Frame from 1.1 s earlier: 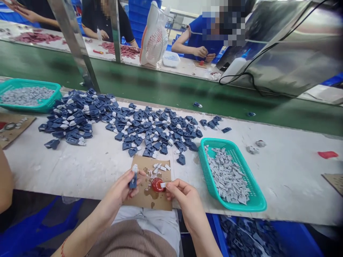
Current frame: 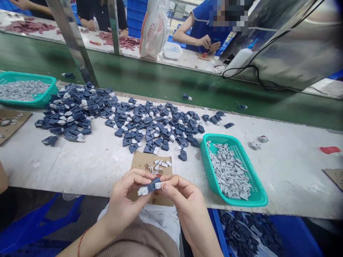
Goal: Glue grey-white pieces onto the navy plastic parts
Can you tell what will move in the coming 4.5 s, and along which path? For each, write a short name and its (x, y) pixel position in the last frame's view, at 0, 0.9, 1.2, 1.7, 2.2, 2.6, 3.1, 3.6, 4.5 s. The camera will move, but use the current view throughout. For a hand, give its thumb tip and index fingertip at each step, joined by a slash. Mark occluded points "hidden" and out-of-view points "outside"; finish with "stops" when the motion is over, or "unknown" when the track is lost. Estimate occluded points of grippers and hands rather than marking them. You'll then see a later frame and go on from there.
navy plastic part with white tip: (150, 188) (150, 188) (153, 191) (162, 186) (162, 178) (142, 122) (130, 86) (115, 87) (115, 87)
navy plastic part with white tip: (187, 97) (187, 97) (187, 97) (187, 97) (187, 97) (187, 97) (187, 97) (181, 70) (151, 140)
small grey-white piece: (159, 186) (156, 186) (161, 190) (167, 185) hidden hidden hidden hidden hidden
left hand: (152, 189)/(152, 186) (150, 189)/(153, 187) (159, 191)/(158, 190) (163, 187)/(175, 180) (165, 175)/(175, 172) (152, 119)/(152, 116) (137, 83)/(134, 82) (150, 90)/(149, 88) (149, 141)/(147, 133)
right hand: (161, 181)/(163, 189) (157, 182)/(162, 185) (164, 176)/(155, 175) (174, 169)/(155, 171) (185, 169)/(157, 164) (227, 151)/(217, 150) (218, 153)/(209, 151) (220, 153)/(214, 154) (217, 154)/(215, 158)

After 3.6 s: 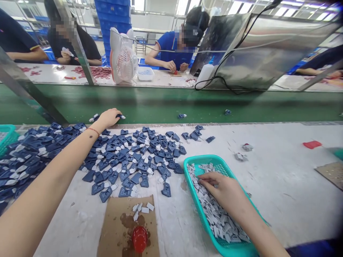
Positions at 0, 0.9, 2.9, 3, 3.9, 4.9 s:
navy plastic part with white tip: (120, 116) outside hidden hidden hidden hidden
navy plastic part with white tip: (182, 116) (182, 116) (149, 116) (147, 115) (102, 228) outside
small grey-white piece: hidden hidden hidden (164, 212) (138, 247) outside
left hand: (123, 117)/(122, 114) (103, 199)/(107, 181) (154, 114)/(153, 110) (153, 112)/(152, 110) (105, 236)/(105, 220) outside/(112, 256)

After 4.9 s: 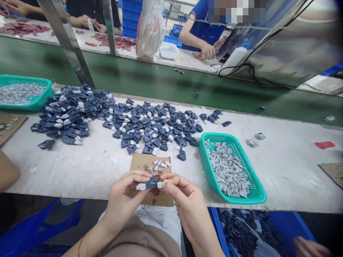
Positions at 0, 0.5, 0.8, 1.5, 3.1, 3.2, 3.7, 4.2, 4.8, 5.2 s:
navy plastic part with white tip: (150, 184) (148, 185) (146, 185) (148, 186) (172, 189) (177, 171) (150, 82) (145, 73) stops
navy plastic part with white tip: (197, 94) (197, 94) (197, 94) (197, 94) (197, 94) (197, 94) (197, 94) (197, 94) (182, 102) (180, 152)
small grey-white piece: (160, 185) (154, 185) (153, 185) (154, 185) hidden hidden hidden hidden hidden hidden
small grey-white piece: hidden hidden hidden hidden hidden hidden hidden hidden (219, 145) (187, 159)
left hand: (150, 185)/(150, 182) (149, 187)/(150, 185) (147, 187)/(150, 185) (146, 189)/(149, 186) (164, 186)/(179, 185) (161, 169)/(171, 168) (136, 90)/(134, 91) (154, 85)/(151, 81) (170, 105)/(177, 106) (191, 158)/(181, 164)
right hand: (163, 180)/(165, 188) (156, 181)/(157, 187) (154, 181)/(157, 187) (154, 181)/(158, 185) (183, 177)/(153, 172) (193, 171)/(168, 168) (220, 151)/(212, 151) (222, 148)/(218, 149) (221, 148)/(220, 149) (188, 162)/(191, 156)

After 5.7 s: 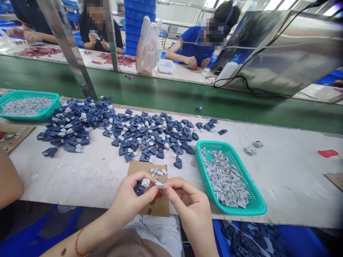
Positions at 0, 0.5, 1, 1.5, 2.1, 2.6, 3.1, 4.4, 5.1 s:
navy plastic part with white tip: (141, 187) (133, 179) (130, 184) (138, 188) (134, 189) (133, 191) (133, 195) (154, 177) (131, 100)
small grey-white piece: (160, 185) (161, 186) (156, 189) (154, 189) (145, 191) (143, 192) hidden hidden hidden
left hand: (159, 187)/(156, 187) (140, 182)/(146, 179) (133, 186)/(132, 184) (140, 193)/(141, 190) (138, 194)/(139, 192) (137, 196)/(139, 194) (144, 198)/(144, 196) (152, 174)/(153, 176) (133, 98)/(131, 98)
right hand: (165, 185)/(163, 191) (161, 184)/(164, 191) (158, 184)/(162, 194) (157, 184)/(158, 194) (146, 185)/(149, 194) (145, 187)/(148, 193) (145, 184)/(137, 183) unknown

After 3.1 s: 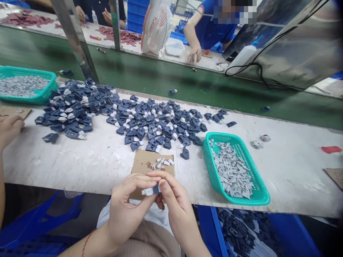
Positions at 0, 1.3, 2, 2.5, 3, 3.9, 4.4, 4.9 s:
navy plastic part with white tip: (152, 190) (161, 170) (136, 85) hidden hidden (66, 66) stops
navy plastic part with white tip: (173, 91) (173, 91) (173, 91) (162, 74) (180, 72) (146, 176) (153, 180) (154, 182)
small grey-white piece: hidden hidden hidden hidden (215, 163) (168, 179) (171, 180) (162, 180)
left hand: (156, 189)/(158, 189) (164, 166)/(166, 167) (139, 83)/(137, 82) (149, 83)/(147, 80) (153, 91)/(149, 85) (145, 178)/(148, 173) (153, 181)/(156, 175) (154, 182)/(157, 178)

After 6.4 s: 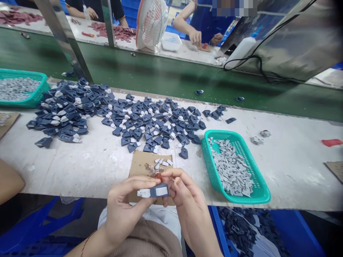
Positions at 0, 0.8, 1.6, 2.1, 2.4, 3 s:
navy plastic part with white tip: (154, 191) (162, 193) (148, 119) (143, 94) (141, 84) (134, 83)
navy plastic part with white tip: (199, 92) (199, 92) (199, 92) (199, 92) (199, 92) (208, 70)
left hand: (156, 192)/(158, 186) (160, 192)/(171, 186) (174, 190)/(189, 193) (152, 94)/(149, 94) (146, 81)/(143, 80) (178, 86)/(176, 83)
right hand: (172, 175)/(160, 176) (170, 172)/(150, 172) (186, 175)/(159, 174) (225, 150)/(219, 150) (222, 151)/(217, 155) (226, 149)/(222, 152)

